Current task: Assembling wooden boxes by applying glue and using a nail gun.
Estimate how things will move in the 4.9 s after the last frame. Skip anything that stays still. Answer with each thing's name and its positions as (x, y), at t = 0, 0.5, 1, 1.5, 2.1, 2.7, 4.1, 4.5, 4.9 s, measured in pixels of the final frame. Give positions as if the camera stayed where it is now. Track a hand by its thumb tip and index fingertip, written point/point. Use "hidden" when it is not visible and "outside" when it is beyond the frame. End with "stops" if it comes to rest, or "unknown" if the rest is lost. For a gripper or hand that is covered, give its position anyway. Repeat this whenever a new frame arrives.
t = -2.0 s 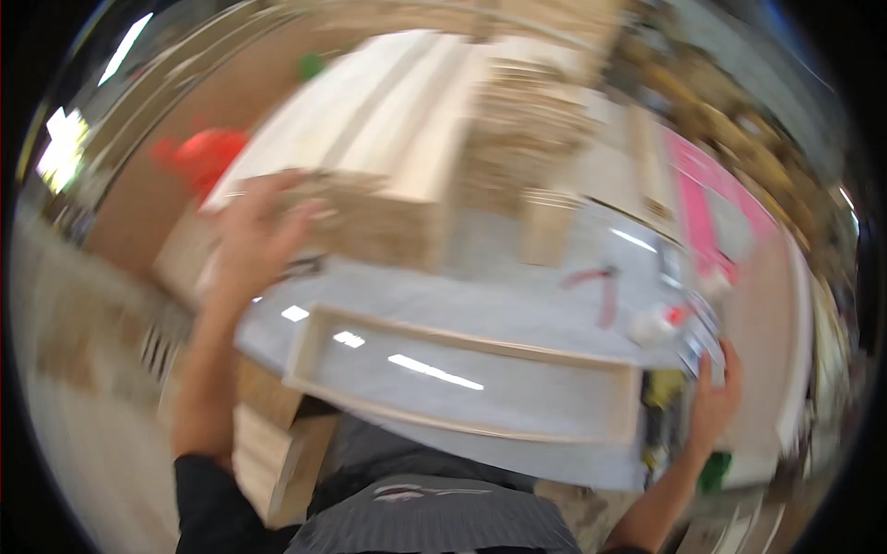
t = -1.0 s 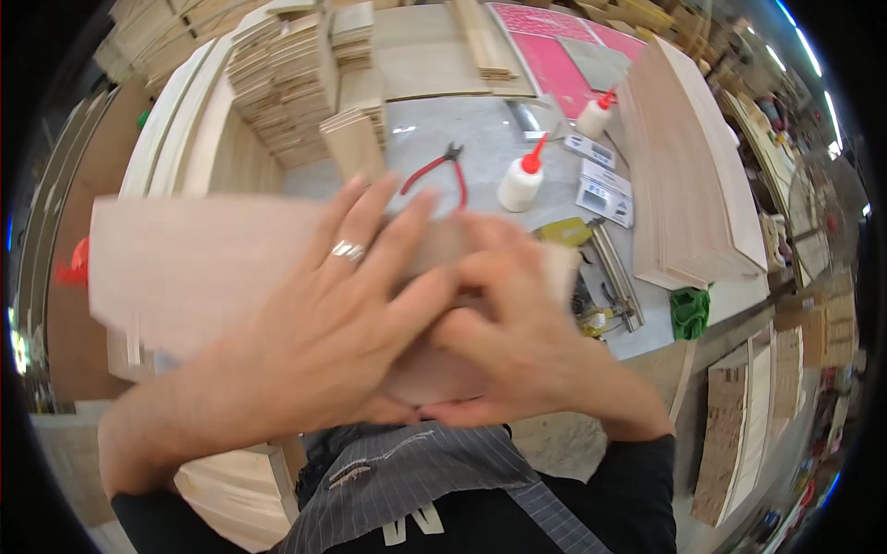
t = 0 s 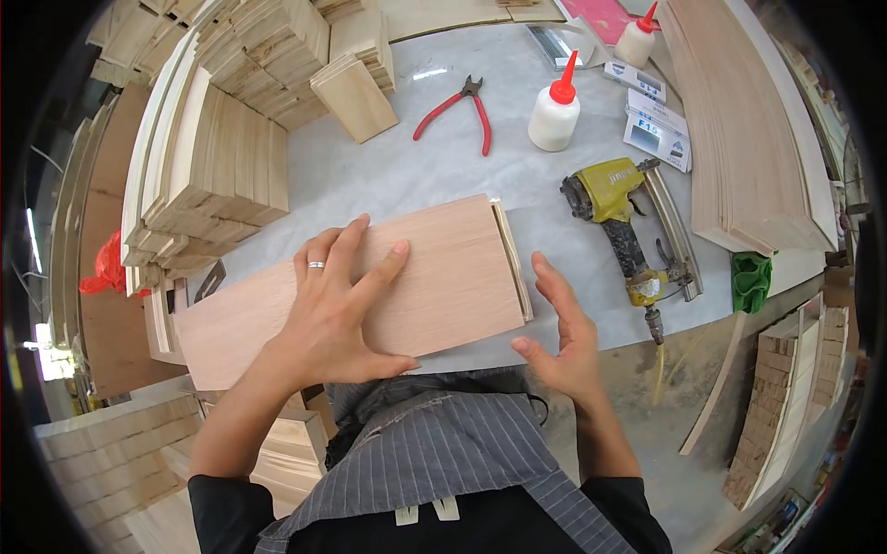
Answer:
thin pinkish plywood panel: (358, 294) (377, 281) (399, 279) (410, 279) (407, 273) (405, 276) (345, 300) stops
rectangular wooden box frame: (510, 263) (528, 288) (520, 281) (504, 239) (500, 235) (499, 236) hidden hidden hidden
yellow-green pneumatic nail gun: (626, 224) (626, 224) (626, 224) (626, 224) (626, 224) (626, 224) (610, 210) (597, 206) (627, 280)
left hand: (397, 362)/(406, 252) (412, 353)/(423, 247) (414, 360)/(425, 235) (450, 344)/(478, 231) (453, 343)/(479, 232) (458, 345)/(480, 232) (479, 327)/(489, 236) (483, 328)/(493, 234) (482, 319)/(491, 232)
right hand: (514, 338)/(542, 263) (502, 333)/(525, 266) (497, 337)/(520, 268) (497, 340)/(516, 271) (498, 341)/(516, 274) (496, 341)/(517, 272) (603, 249)/(620, 206) (596, 249)/(604, 209) (619, 321)/(632, 281)

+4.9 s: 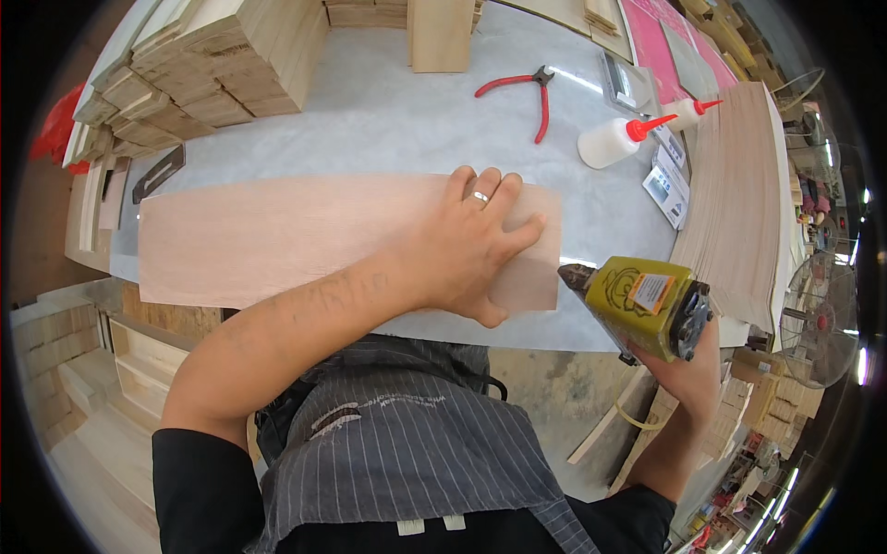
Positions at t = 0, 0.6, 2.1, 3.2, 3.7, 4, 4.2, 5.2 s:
thin pinkish plywood panel: (346, 238) (339, 231) (316, 225) (345, 241) (344, 242) (344, 242) (344, 243) (290, 237)
yellow-green pneumatic nail gun: (640, 305) (632, 321) (583, 309) (537, 290) (523, 290) (493, 306) (496, 307) (437, 295)
left hand: (491, 299)/(533, 221) (496, 294)/(536, 215) (471, 298)/(514, 201) (337, 296)/(375, 156) unknown
right hand: (630, 335)/(646, 307) (626, 355)/(641, 327) (583, 344)/(598, 310) (542, 338)/(567, 277) (531, 341)/(554, 275) (518, 350)/(528, 283) (521, 355)/(530, 277) (474, 341)/(475, 277)

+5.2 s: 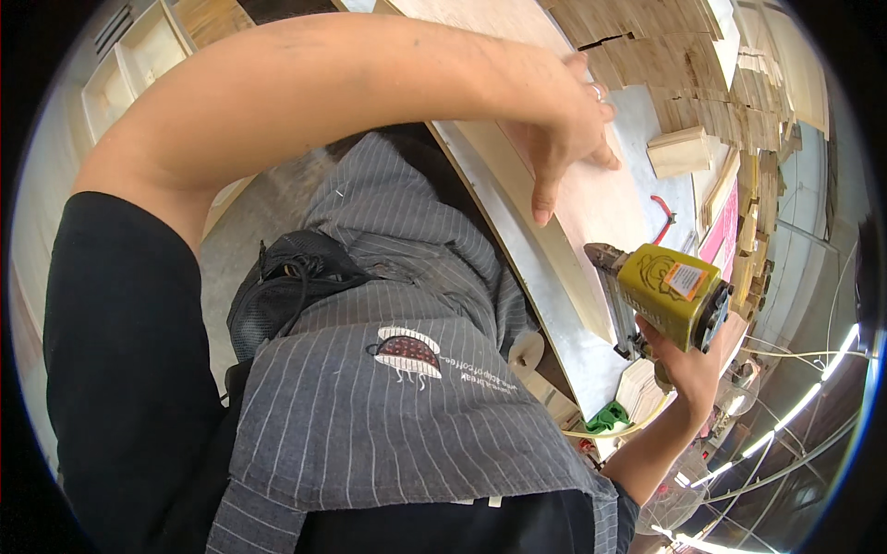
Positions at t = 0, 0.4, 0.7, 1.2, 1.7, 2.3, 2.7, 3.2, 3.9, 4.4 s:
thin pinkish plywood panel: (568, 159) (572, 168) (564, 157) (554, 121) (553, 114) (553, 113) (556, 111) (554, 116) (550, 113) (548, 110)
rectangular wooden box frame: (520, 187) (520, 187) (520, 187) (501, 161) (497, 156) (500, 157) (500, 151) (497, 159) (485, 147) (481, 144)
yellow-green pneumatic nail gun: (663, 295) (651, 313) (650, 301) (653, 226) (652, 213) (643, 184) (641, 174) (609, 79) (602, 57) (595, 47)
left hand: (521, 208)/(606, 158) (530, 207)/(606, 178) (524, 205)/(603, 162) (474, 66)/outside (464, 62)/outside (467, 72)/outside (470, 70)/outside (447, 30)/outside (439, 44)/(438, 3) (442, 57)/(435, 7)
right hand: (640, 325)/(660, 298) (632, 336)/(645, 317) (629, 332)/(647, 304) (633, 265)/(649, 231) (634, 252)/(646, 217) (624, 224)/(635, 186) (625, 215)/(636, 177) (593, 110)/(603, 90) (582, 90)/(601, 72) (579, 76)/(589, 56)

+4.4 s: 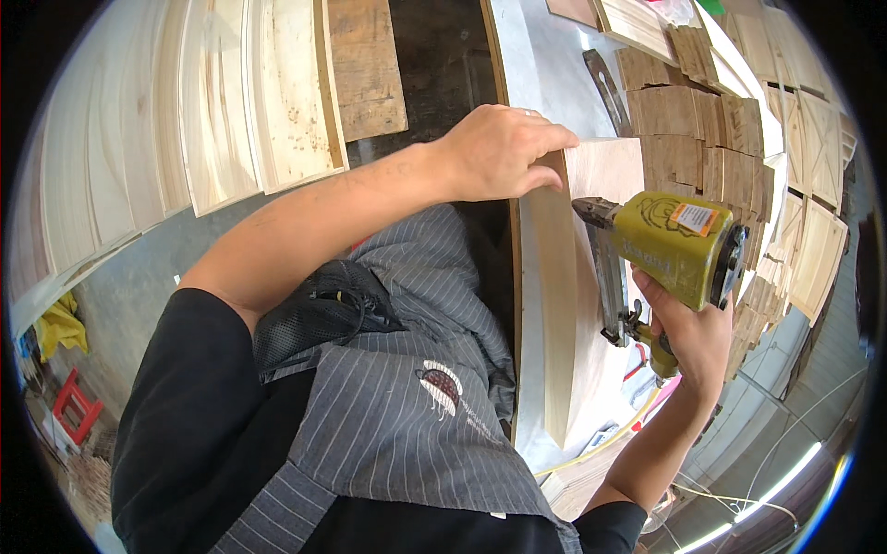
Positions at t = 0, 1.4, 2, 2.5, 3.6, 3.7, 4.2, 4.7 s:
rectangular wooden box frame: (557, 288) (555, 283) (553, 282) (556, 279) (554, 284) (554, 279) (560, 260) (550, 274)
yellow-green pneumatic nail gun: (665, 253) (657, 268) (658, 264) (660, 264) (683, 223) (685, 222) (694, 219) (679, 98)
left hand: (555, 190)/(572, 143) (527, 165)/(627, 176) (533, 160)/(628, 173) (534, 161)/(626, 175) (568, 199)/(551, 153) (570, 198)/(560, 156) (569, 205)/(556, 154) (578, 219)/(543, 150)
right hand: (644, 272)/(656, 254) (631, 301)/(652, 263) (633, 297)/(654, 266) (633, 297)/(654, 259) (659, 249)/(671, 230) (658, 247)/(670, 229) (665, 244)/(679, 223) (666, 143)/(672, 126)

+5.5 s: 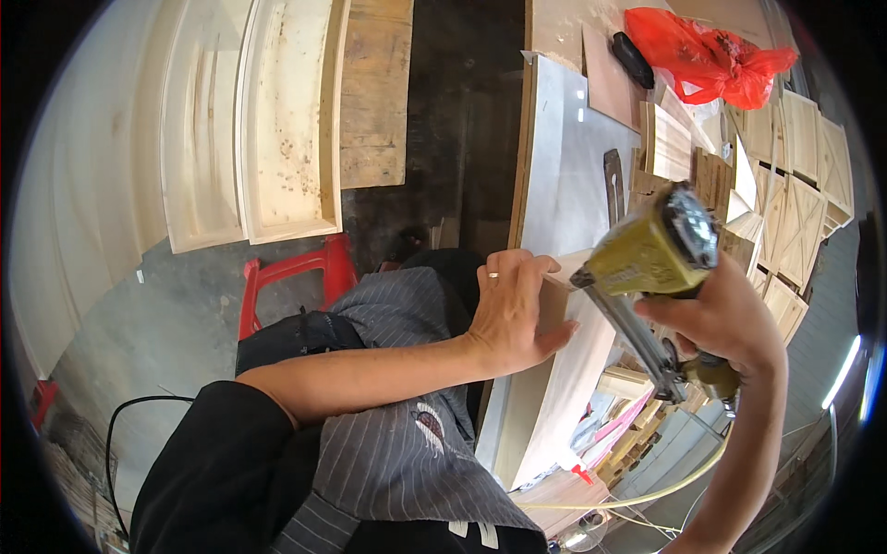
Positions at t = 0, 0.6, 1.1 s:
yellow-green pneumatic nail gun: (651, 263) (678, 298) (657, 335)
left hand: (560, 323)/(550, 264) (562, 322)/(559, 284) (560, 320)/(559, 284)
right hand: (651, 307)/(654, 273) (660, 330)/(668, 318) (632, 361)/(645, 339)

